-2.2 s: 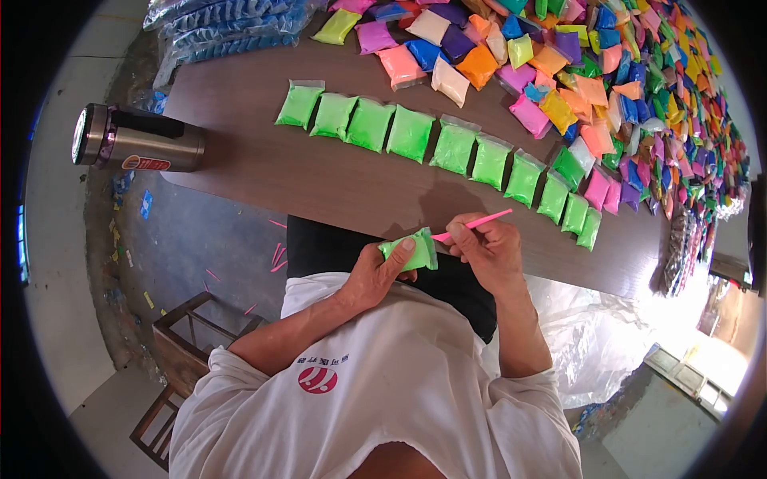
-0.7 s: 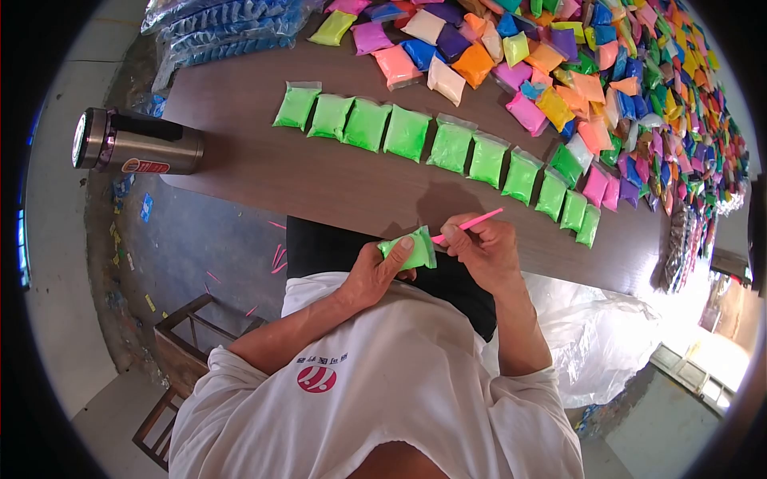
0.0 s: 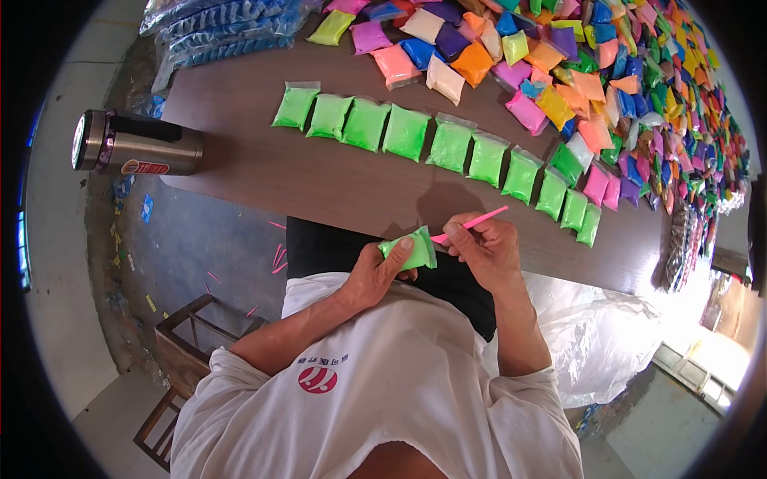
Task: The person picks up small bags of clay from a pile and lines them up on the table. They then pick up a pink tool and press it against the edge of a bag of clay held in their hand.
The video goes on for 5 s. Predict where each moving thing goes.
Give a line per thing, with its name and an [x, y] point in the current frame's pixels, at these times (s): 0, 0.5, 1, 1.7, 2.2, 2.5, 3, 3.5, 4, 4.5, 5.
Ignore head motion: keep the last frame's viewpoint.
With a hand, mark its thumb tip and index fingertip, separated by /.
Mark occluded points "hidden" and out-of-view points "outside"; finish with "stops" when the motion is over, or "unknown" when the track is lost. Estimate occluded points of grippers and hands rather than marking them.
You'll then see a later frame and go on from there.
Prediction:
pink plastic sculpting tool: [470, 224] [469, 224] [457, 224] [461, 228] [465, 234] [462, 232] [466, 237] [469, 237] [464, 239] [463, 249] [465, 256]
right hand: [452, 227]/[447, 227] [450, 228]/[447, 227] [440, 229]/[439, 229] [443, 229]/[440, 232] [445, 234]/[439, 237] [443, 232]/[438, 234] [447, 241]/[445, 243] [452, 240]/[452, 242] [448, 246]/[448, 248] [445, 258]/[449, 261] [447, 262]/[445, 266]

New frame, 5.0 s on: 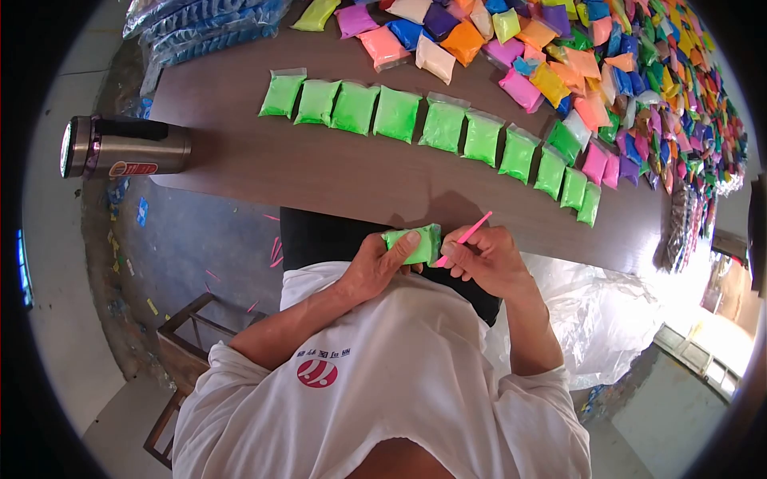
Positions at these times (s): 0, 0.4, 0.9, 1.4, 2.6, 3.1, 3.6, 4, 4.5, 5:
pink plastic sculpting tool: [464, 238] [471, 230] [498, 232] [466, 235] [470, 238] [469, 238] [462, 245] stops
left hand: [413, 232]/[423, 256] [411, 228]/[424, 254] [412, 230]/[421, 258] [416, 241]/[424, 266] [415, 242]/[423, 272] [415, 243]/[426, 270] [414, 238]/[426, 268] [413, 239]/[425, 263] [412, 239]/[425, 263] [421, 245]/[428, 268]
right hand: [445, 245]/[443, 249] [462, 231]/[451, 241] [481, 229]/[469, 227] [447, 238]/[440, 244] [457, 239]/[443, 248] [456, 240]/[443, 247] [442, 256]/[438, 248] [448, 250]/[439, 248] [446, 250]/[439, 245] [446, 253]/[445, 244]

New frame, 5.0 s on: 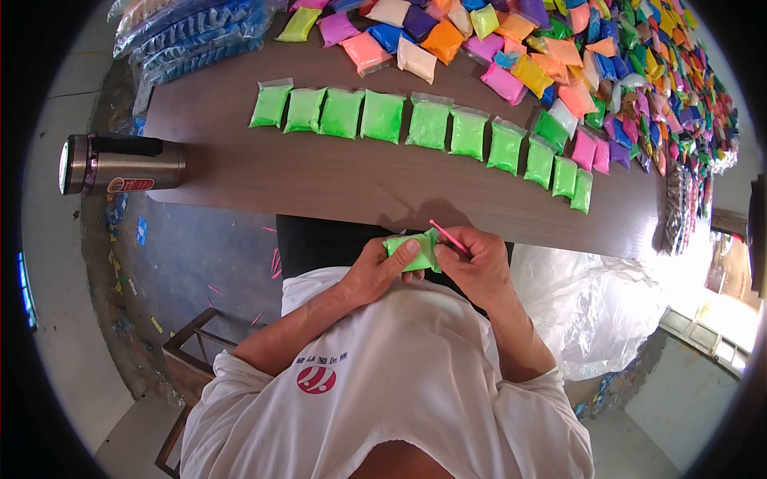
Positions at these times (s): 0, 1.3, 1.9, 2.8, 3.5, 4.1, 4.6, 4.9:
small bag of light green clay: [411, 251] [414, 252] [425, 257] [436, 263] stops
pink plastic sculpting tool: [453, 239] [450, 237] [458, 241] [488, 257] [489, 260] [573, 294] [502, 274] [523, 276]
left hand: [414, 242]/[424, 265] [419, 243]/[426, 263] [430, 247]/[436, 265] [440, 255]/[440, 275] [439, 255]/[439, 276] [443, 254]/[442, 277] stops
right hand: [440, 249]/[438, 240] [443, 245]/[442, 242] [458, 251]/[460, 247] [467, 252]/[467, 257] [479, 248]/[476, 252] [566, 277]/[549, 286] [488, 266]/[471, 273] [529, 255]/[495, 265]

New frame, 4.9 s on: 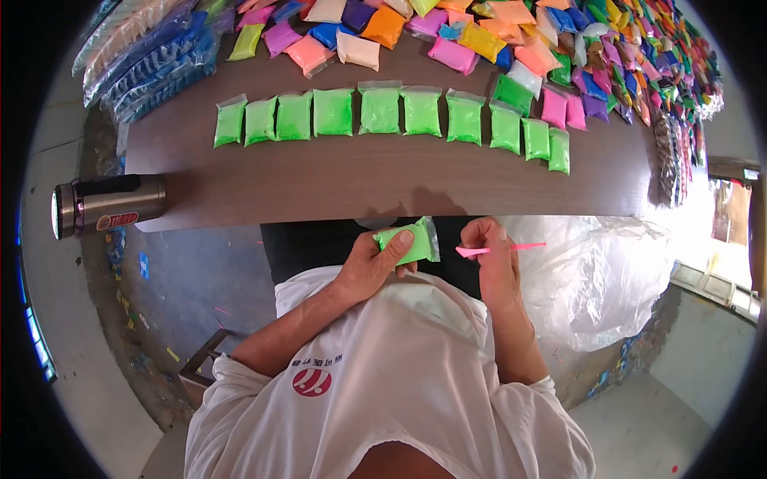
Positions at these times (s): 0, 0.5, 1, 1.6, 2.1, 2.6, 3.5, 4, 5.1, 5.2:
pink plastic sculpting tool: [500, 248] [482, 237] [483, 230] [475, 227] [465, 242] [461, 244] [493, 260] [481, 243] [481, 235] [473, 240]
right hand: [502, 224]/[470, 241] [455, 233]/[456, 232] [457, 227]/[457, 228] [450, 226]/[451, 227] [438, 249]/[444, 252] [438, 248]/[441, 256] [478, 260]/[466, 268] [468, 240]/[454, 247] [463, 235]/[451, 241] [456, 239]/[446, 245]

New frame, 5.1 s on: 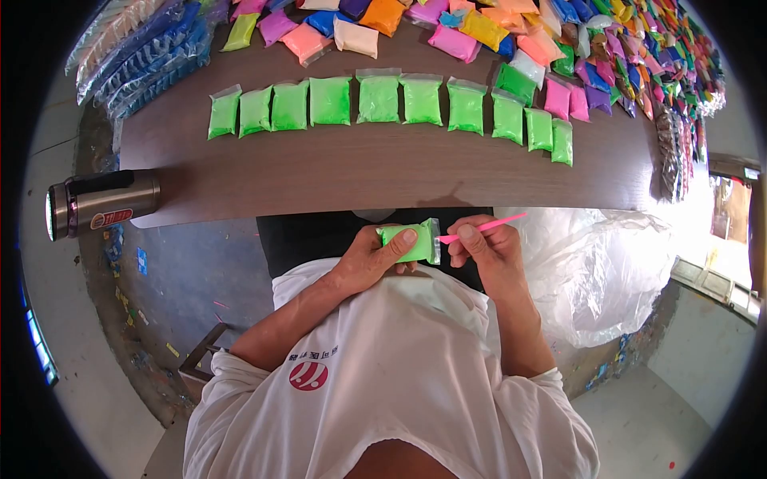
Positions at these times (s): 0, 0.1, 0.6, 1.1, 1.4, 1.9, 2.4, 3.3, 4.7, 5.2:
small bag of light green clay: [407, 242] [407, 242] [405, 240] [408, 242] [404, 238] [404, 240] [406, 241] [406, 240] [386, 226] [327, 215]
pink plastic sculpting tool: [483, 228] [475, 232] [464, 237] [460, 239] [474, 236] [481, 240] [483, 234] [471, 236] [458, 232] [414, 180]
left hand: [413, 230]/[417, 256] [413, 231]/[417, 255] [409, 228]/[416, 255] [407, 228]/[417, 257] [403, 224]/[415, 250] [407, 228]/[417, 250] [409, 229]/[416, 254] [409, 227]/[416, 252] [381, 213]/[400, 240] [314, 204]/[347, 222]
right hand: [464, 227]/[453, 233] [458, 232]/[447, 237] [446, 243]/[438, 249] [460, 238]/[443, 258] [474, 233]/[455, 251] [466, 236]/[453, 243] [466, 229]/[454, 236] [450, 238]/[442, 242] [434, 231]/[424, 233] [386, 186]/[385, 189]

